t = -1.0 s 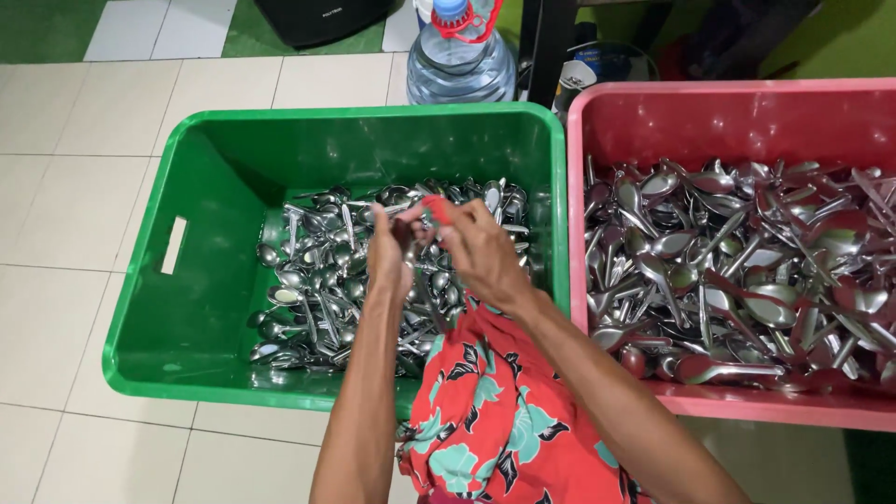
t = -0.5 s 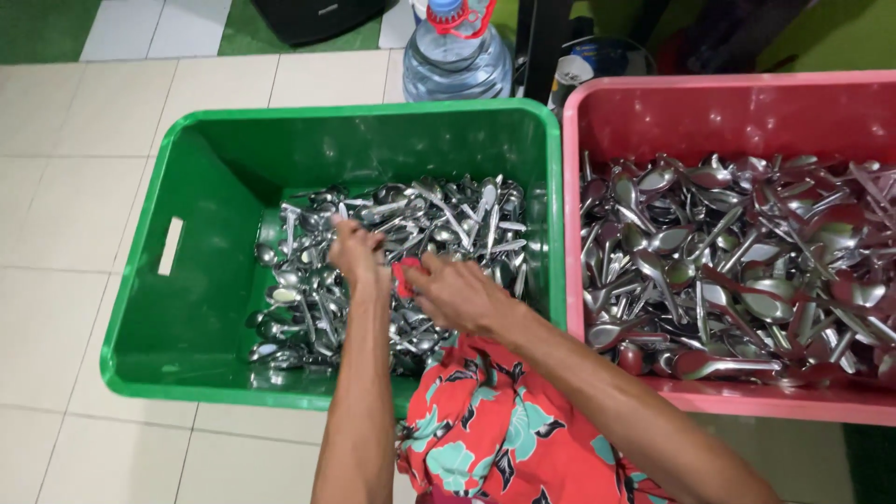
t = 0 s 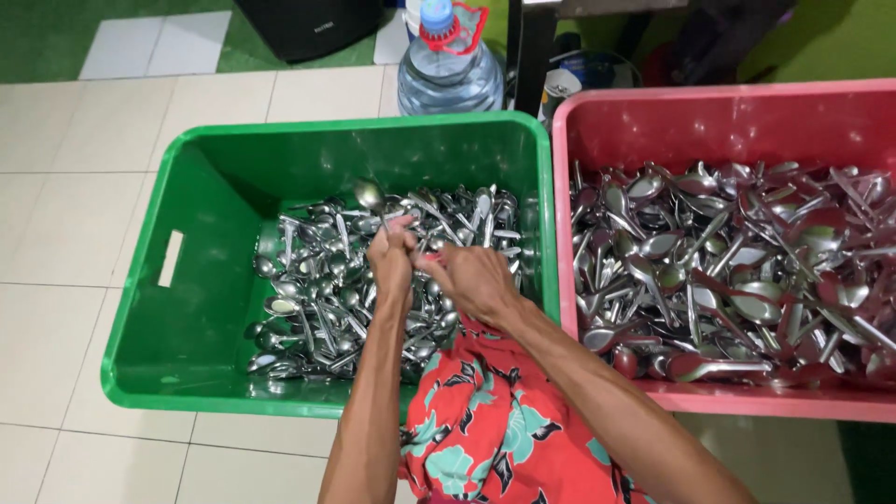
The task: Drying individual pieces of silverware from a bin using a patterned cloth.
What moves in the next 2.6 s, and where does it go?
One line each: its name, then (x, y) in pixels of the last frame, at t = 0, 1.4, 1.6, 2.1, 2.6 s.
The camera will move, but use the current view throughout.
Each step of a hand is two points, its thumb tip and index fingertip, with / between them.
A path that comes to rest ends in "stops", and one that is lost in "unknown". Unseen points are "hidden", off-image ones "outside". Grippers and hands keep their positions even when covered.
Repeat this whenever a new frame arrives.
left hand: (398, 228)/(413, 222) (500, 205)/(510, 182) (427, 237)/(437, 237) (440, 272)/(432, 269) (360, 234)/(363, 233)
right hand: (424, 262)/(444, 274) (469, 250)/(474, 237) (470, 233)/(478, 226) (470, 225)/(479, 217) (471, 224)/(480, 218)

